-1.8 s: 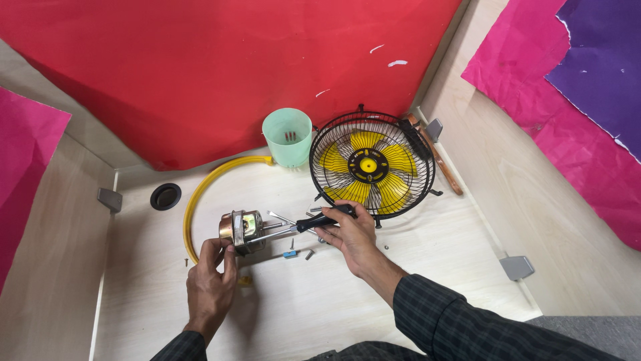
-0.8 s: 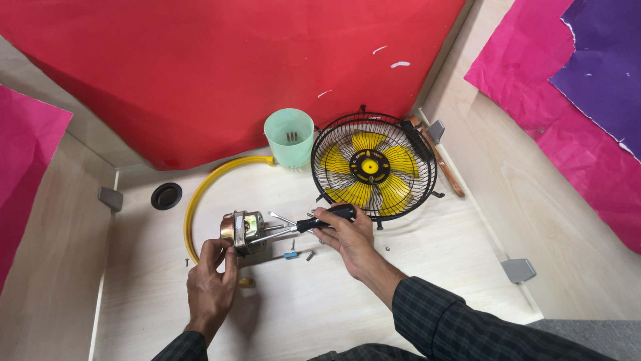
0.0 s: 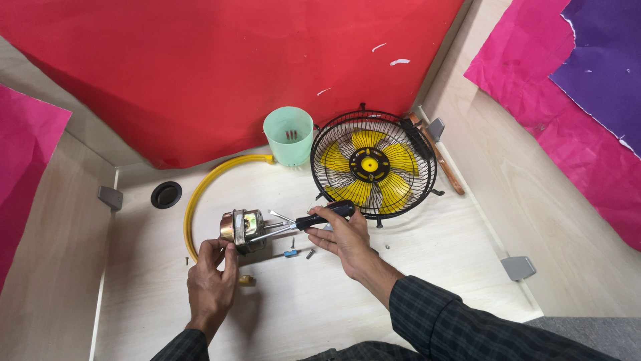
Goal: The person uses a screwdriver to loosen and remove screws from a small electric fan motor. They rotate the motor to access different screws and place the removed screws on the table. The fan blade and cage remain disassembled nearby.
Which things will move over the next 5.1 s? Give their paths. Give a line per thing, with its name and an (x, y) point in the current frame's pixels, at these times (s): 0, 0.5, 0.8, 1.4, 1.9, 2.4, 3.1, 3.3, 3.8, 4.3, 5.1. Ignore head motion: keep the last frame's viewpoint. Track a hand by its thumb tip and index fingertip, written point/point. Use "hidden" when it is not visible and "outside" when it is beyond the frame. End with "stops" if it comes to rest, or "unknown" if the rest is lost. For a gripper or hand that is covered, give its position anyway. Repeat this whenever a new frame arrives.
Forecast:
black-handled screwdriver: (302, 224) (302, 223) (308, 217) (300, 263) (299, 264) (298, 266) (296, 251) (295, 220) (302, 213) (299, 216) (300, 227)
left hand: (232, 249)/(230, 250) (232, 250)/(230, 250) (234, 250)/(231, 251) (238, 252)/(237, 253) (238, 251)/(236, 249) (234, 251)/(230, 249) (242, 253)/(233, 249) (253, 253)/(232, 250) stops
right hand: (317, 212)/(327, 210) (316, 211)/(327, 209) (328, 195)/(332, 198) (260, 243)/(266, 237) (269, 256)/(261, 237) (266, 262)/(256, 243) (270, 226)/(267, 220) (301, 184)/(298, 192) (331, 180)/(327, 189) (326, 187)/(322, 193) (309, 215)/(321, 216)

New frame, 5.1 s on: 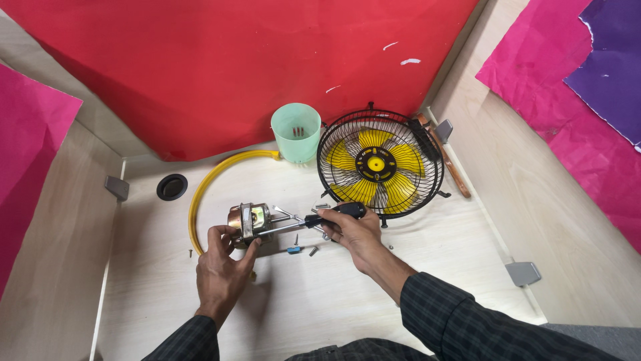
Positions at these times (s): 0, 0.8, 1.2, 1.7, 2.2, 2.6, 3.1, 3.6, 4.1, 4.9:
black-handled screwdriver: (309, 222) (310, 221) (308, 223) (305, 213) (302, 208) (298, 208) (298, 207) (299, 206) (301, 208) (305, 207)
left hand: (256, 244)/(233, 234) (257, 245)/(240, 240) (245, 243)/(239, 242) (244, 241)/(240, 240) (239, 243)/(235, 243) (239, 246)/(236, 247) (239, 244)/(236, 244) (240, 244)/(238, 244) (241, 244)/(239, 243) (243, 240)/(240, 240)
right hand: (319, 210)/(330, 211) (335, 203)/(340, 201) (338, 204)/(342, 208) (325, 197)/(340, 190) (319, 189)/(331, 185) (316, 189)/(329, 183) (315, 189)/(326, 184) (315, 183)/(326, 180) (320, 187)/(330, 181) (319, 190)/(332, 184)

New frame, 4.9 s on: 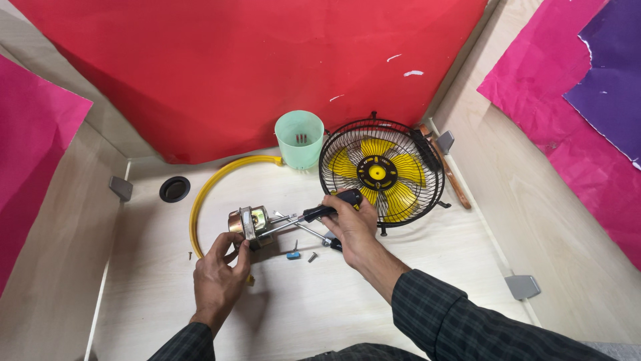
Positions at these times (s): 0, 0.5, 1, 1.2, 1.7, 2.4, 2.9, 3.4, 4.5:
black-handled screwdriver: (309, 216) (312, 218) (313, 217) (312, 217) (313, 215) (319, 218) (305, 236) (286, 259) (288, 265)
right hand: (324, 198)/(336, 193) (327, 205)/(340, 203) (327, 203)/(340, 203) (327, 202)/(338, 203) (330, 204)/(344, 201) (346, 192)/(351, 193) (270, 223)/(262, 217) (262, 265)/(255, 246) (277, 271)/(265, 239)

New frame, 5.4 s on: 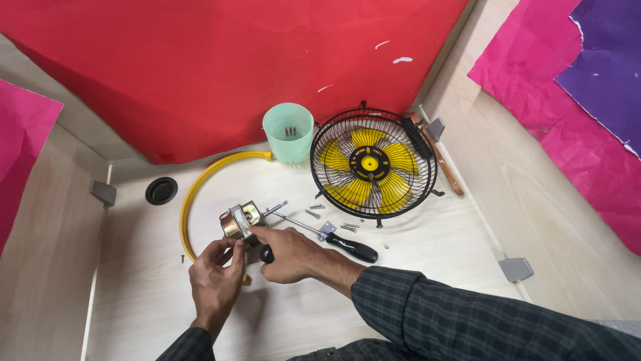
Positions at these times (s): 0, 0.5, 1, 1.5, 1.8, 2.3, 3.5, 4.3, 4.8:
black-handled screwdriver: (280, 261) (281, 259) (281, 260) (298, 219) (303, 204) (307, 208) stops
left hand: (243, 245)/(239, 245) (238, 244)/(235, 248) (241, 245)/(237, 246) (241, 241)/(236, 247) (240, 240)/(237, 245) (250, 240)/(237, 241) (253, 235)/(233, 239) stops
right hand: (273, 271)/(257, 224) (277, 267)/(256, 228) (278, 269)/(256, 227) (291, 185)/(301, 166) (324, 181)/(342, 167) (329, 188)/(344, 180) stops

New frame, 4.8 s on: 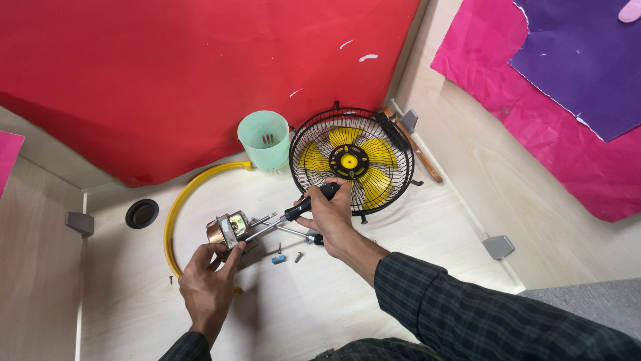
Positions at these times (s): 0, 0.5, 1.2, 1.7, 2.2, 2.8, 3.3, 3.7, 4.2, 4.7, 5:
black-handled screwdriver: (291, 215) (289, 212) (288, 212) (289, 213) (288, 210) (277, 221) (265, 268) (267, 267) (281, 265) (293, 259) (293, 258)
black-handled flat screwdriver: (312, 239) (312, 239) (312, 239) (312, 239) (312, 239) (312, 239) (312, 239) (322, 239) (340, 239) (347, 240) (346, 242)
right hand: (308, 193)/(323, 184) (306, 189)/(320, 179) (305, 188)/(317, 182) (307, 188)/(319, 182) (299, 182)/(305, 173) (255, 217)/(252, 212) (261, 279)/(241, 272) (260, 277)/(241, 274) (280, 280)/(244, 235) (281, 280)/(251, 231) (281, 279)/(251, 234)

